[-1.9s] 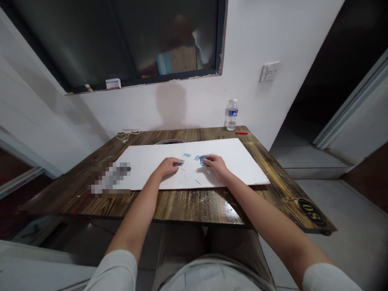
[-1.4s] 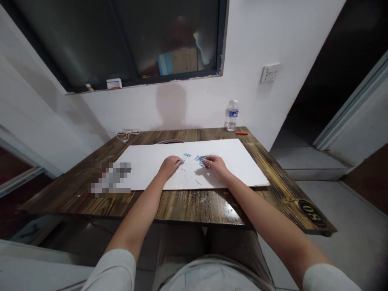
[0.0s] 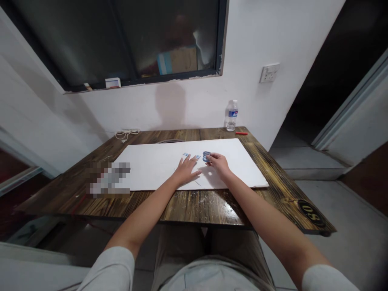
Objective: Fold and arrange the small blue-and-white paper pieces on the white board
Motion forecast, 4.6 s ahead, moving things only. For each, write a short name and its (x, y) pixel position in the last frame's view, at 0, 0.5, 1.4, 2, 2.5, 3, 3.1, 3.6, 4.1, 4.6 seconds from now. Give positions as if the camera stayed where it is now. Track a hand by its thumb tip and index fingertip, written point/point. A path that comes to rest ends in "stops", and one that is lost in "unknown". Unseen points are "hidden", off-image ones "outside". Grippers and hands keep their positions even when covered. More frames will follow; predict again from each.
stack of blue-and-white paper pieces: (206, 156) (206, 156) (200, 163) (203, 159) (202, 160) (202, 160) (202, 160) (200, 163) stops
small blue-and-white paper piece: (197, 158) (195, 166) (196, 162) hidden hidden hidden hidden hidden hidden hidden
small blue-and-white paper piece: (187, 154) (187, 154) (187, 154) (187, 154) (192, 163) (193, 164) (193, 164) (197, 163) hidden hidden
left hand: (201, 172)/(200, 161) (196, 169)/(197, 165) (194, 163)/(196, 165) (188, 160)/(187, 149) (194, 167)/(196, 162) (193, 167)/(194, 165) (192, 166)/(194, 165) (195, 163)/(197, 163) (200, 168)/(201, 169) (196, 162)/(195, 160)
right hand: (205, 155)/(207, 156) (205, 155)/(207, 157) (200, 162)/(201, 162) (200, 160)/(203, 161) (200, 160)/(203, 162) (201, 160)/(203, 162) (201, 160)/(203, 162) (198, 164)/(201, 167) (199, 161)/(200, 164) (199, 162)/(202, 164)

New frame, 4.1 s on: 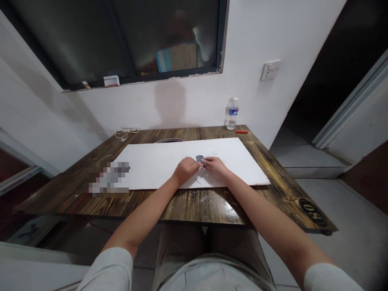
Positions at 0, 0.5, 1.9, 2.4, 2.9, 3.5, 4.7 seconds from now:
stack of blue-and-white paper pieces: (199, 159) (199, 161) (190, 157) (190, 156) (192, 159) (197, 162) (195, 161)
left hand: (200, 167)/(201, 168) (196, 161)/(195, 159) (190, 158)/(188, 158) (191, 158)/(188, 158) (192, 159)/(189, 160) (197, 163)/(194, 165) (196, 162)/(192, 163)
right hand: (199, 160)/(201, 163) (199, 161)/(202, 163) (211, 172)/(211, 169) (212, 171)/(210, 169) (202, 165)/(201, 166) (201, 163)/(196, 163) (212, 154)/(211, 150)

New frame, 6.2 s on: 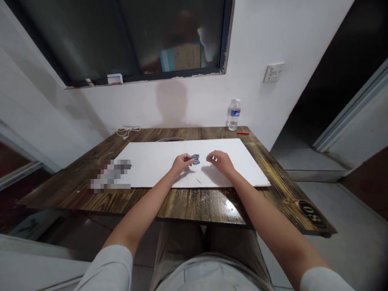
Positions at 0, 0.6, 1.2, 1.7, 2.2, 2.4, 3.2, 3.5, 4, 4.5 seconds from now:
stack of blue-and-white paper pieces: (195, 159) (200, 163) (198, 161) (197, 162) (197, 161) (197, 161) (195, 160) (198, 162) (199, 164) (200, 167)
left hand: (196, 160)/(192, 161) (200, 167)/(195, 166) (199, 162)/(193, 163) (199, 163)/(193, 163) (199, 163)/(193, 163) (198, 162)/(193, 163) (197, 161)/(192, 162) (198, 163)/(193, 163) (200, 167)/(195, 167) (200, 172)/(198, 170)
right hand: (208, 159)/(207, 160) (199, 164)/(205, 160) (218, 160)/(221, 158) (220, 167)/(224, 164) (215, 164)/(217, 162) (210, 167)/(215, 164) (202, 158)/(197, 159) (201, 161)/(201, 157) (198, 164)/(201, 160) (198, 171)/(207, 169)

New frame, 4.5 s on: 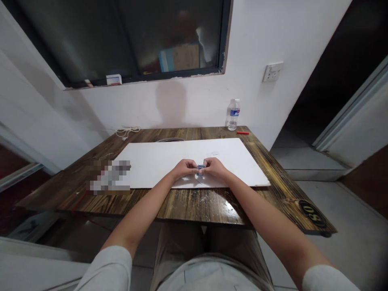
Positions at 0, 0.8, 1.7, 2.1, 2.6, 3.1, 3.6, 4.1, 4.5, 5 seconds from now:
stack of blue-and-white paper pieces: (200, 167) (194, 160) (194, 159) (194, 160) (194, 160) (195, 161) (194, 160) stops
left hand: (200, 172)/(197, 170) (195, 160)/(190, 160) (195, 160)/(190, 160) (194, 160)/(190, 160) (195, 160)/(190, 161) (196, 161)/(192, 162) (195, 160)/(191, 161) (192, 158)/(188, 159) stops
right hand: (198, 171)/(206, 169) (215, 161)/(214, 156) (219, 161)/(216, 160) (220, 160)/(217, 161) (205, 159)/(206, 160) (200, 163)/(199, 165) (202, 160)/(198, 155) (211, 163)/(207, 159) (209, 162)/(206, 160) (210, 163)/(206, 163)

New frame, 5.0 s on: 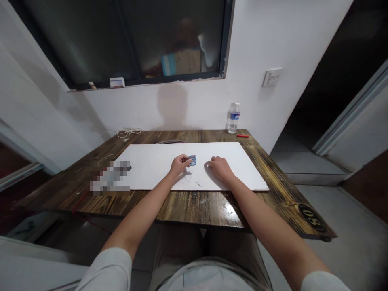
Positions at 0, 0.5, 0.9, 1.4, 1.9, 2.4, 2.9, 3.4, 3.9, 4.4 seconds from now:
stack of blue-and-white paper pieces: (192, 160) (193, 161) (195, 162) (198, 166) (194, 161) stops
left hand: (193, 160)/(189, 161) (194, 160)/(189, 162) (195, 161)/(190, 162) (199, 168)/(195, 168) (195, 161)/(190, 162) stops
right hand: (210, 166)/(206, 166) (210, 161)/(207, 163) (200, 164)/(198, 165) (199, 167)/(206, 165) (201, 187)/(197, 179) (198, 182)/(196, 180) (200, 179)/(194, 182) (200, 182)/(194, 181) (197, 183)/(197, 179) (197, 183)/(197, 179)

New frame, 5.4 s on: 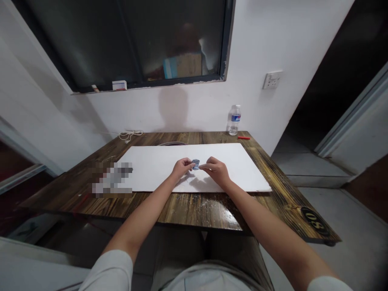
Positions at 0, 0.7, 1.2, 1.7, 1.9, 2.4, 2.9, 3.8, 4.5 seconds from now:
stack of blue-and-white paper pieces: (195, 164) (196, 163) (191, 160) (180, 155) (181, 156) (187, 158) (197, 166) (195, 163) (189, 159)
thin blue-and-white paper strip: hidden hidden hidden (184, 189) (185, 189) (189, 175) (200, 168) hidden hidden
left hand: (197, 164)/(192, 165) (196, 164)/(193, 165) (191, 159)/(189, 160) (180, 153)/(178, 155) (181, 153)/(179, 156) (188, 156)/(185, 158) (198, 168)/(193, 168) (196, 164)/(191, 165) (191, 159)/(186, 160)
right hand: (202, 167)/(199, 168) (203, 166)/(194, 164) (197, 173)/(191, 166) (186, 194)/(183, 191) (186, 193)/(185, 193) (192, 175)/(192, 177) (199, 166)/(204, 172) (199, 165)/(203, 169) (193, 181)/(190, 174)

